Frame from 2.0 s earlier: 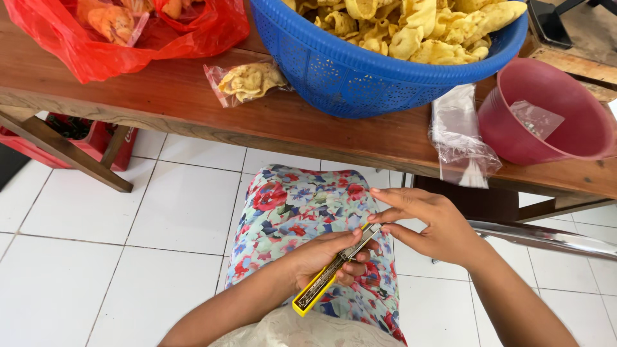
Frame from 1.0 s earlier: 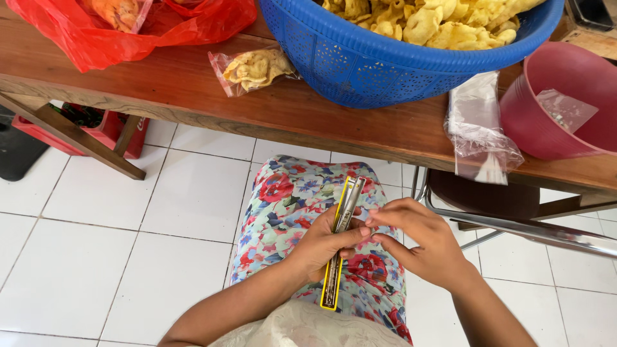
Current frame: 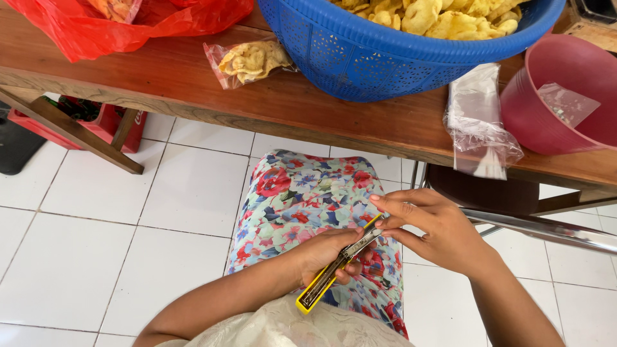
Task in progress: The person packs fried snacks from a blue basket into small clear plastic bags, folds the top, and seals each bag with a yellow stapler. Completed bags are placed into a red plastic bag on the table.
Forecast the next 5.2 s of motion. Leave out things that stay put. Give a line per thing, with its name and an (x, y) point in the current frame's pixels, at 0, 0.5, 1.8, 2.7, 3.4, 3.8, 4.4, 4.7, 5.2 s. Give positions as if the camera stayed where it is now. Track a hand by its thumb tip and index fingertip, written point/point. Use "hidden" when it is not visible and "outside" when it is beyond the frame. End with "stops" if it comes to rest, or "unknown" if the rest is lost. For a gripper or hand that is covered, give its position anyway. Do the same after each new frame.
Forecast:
yellow stapler: (340, 261) (338, 260) (316, 244) (336, 241) (334, 237) (345, 231) (349, 225) (351, 223) (356, 218)
left hand: (362, 228)/(371, 246) (360, 227)/(369, 248) (315, 222)/(321, 231) (328, 233)/(338, 241) (327, 230)/(336, 230) (335, 229)/(337, 232) (337, 223)/(338, 228) (340, 221)/(342, 226) (348, 224)/(349, 222)
right hand: (385, 238)/(373, 201) (380, 233)/(368, 198) (337, 282)/(327, 239) (345, 230)/(349, 215) (344, 233)/(343, 214) (355, 223)/(354, 206) (365, 220)/(369, 200) (371, 221)/(375, 201) (374, 221)/(378, 199)

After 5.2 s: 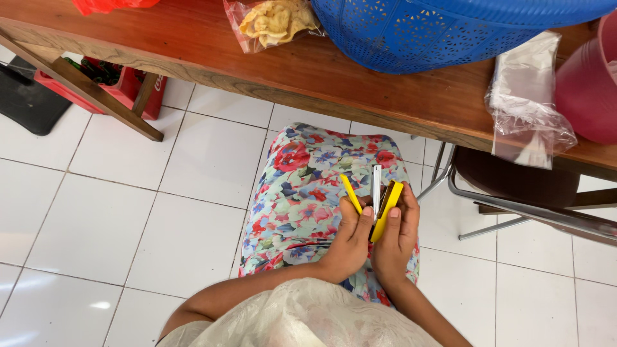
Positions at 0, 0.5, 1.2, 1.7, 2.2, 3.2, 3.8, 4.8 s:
yellow stapler: (377, 205) (357, 212) (363, 210) (364, 207) (373, 208) (370, 205) (341, 190) (350, 207)
left hand: (368, 211)/(369, 208) (350, 211)/(354, 214) (357, 216)/(359, 215) (357, 211)/(358, 212) (364, 214)/(372, 206) (366, 212)/(365, 210) (344, 197)/(337, 190) (357, 205)/(340, 194)
right hand: (397, 209)/(403, 186) (372, 198)/(371, 184) (395, 188)/(391, 176) (371, 204)/(369, 209) (382, 202)/(381, 206) (385, 192)/(381, 195) (381, 197)/(372, 205) (375, 208)/(364, 212)

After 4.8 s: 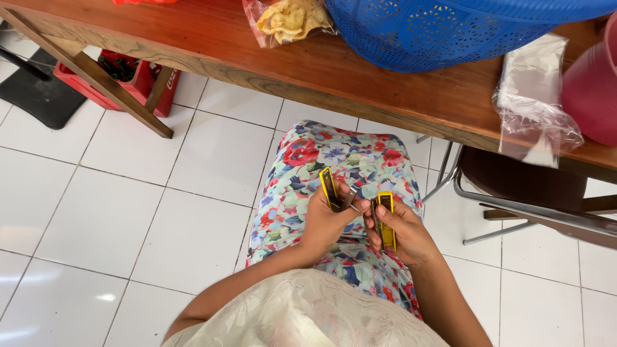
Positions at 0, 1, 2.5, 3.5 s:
yellow stapler: (357, 205) (370, 225) (376, 227) (387, 253)
left hand: (364, 204)/(348, 192) (373, 236)/(351, 223) (375, 229)/(354, 218) (379, 249)/(366, 241)
right hand: (381, 207)/(371, 211) (383, 241)/(388, 231) (400, 234)/(379, 228) (379, 246)/(393, 240)

